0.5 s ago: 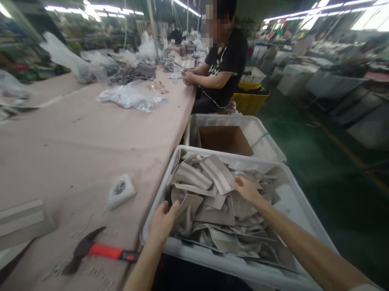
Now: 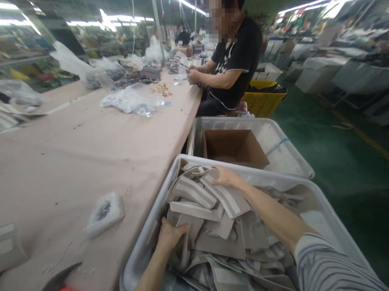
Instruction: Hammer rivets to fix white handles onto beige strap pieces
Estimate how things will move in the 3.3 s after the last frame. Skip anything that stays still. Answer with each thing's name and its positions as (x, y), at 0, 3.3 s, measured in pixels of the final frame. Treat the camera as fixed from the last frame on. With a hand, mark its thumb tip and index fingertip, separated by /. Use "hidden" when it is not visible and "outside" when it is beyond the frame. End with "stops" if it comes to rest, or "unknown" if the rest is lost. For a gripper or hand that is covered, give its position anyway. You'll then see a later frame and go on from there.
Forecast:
right hand: (213, 183)/(211, 168) (245, 224)/(245, 218)

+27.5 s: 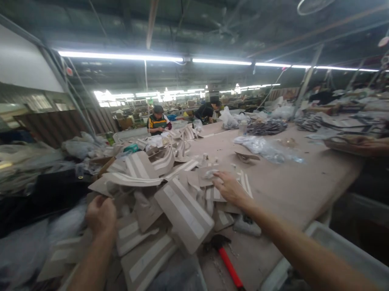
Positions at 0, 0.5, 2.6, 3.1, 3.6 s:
beige strap piece with white stripes: hidden (242, 256) (217, 224) stops
left hand: (112, 197)/(105, 193) (216, 265)/(216, 240) outside (116, 288)/(123, 275) unknown
right hand: (213, 180)/(211, 175) (253, 284)/(250, 261) (229, 271)/(228, 265) (233, 259)/(235, 260) (237, 260)/(235, 255)

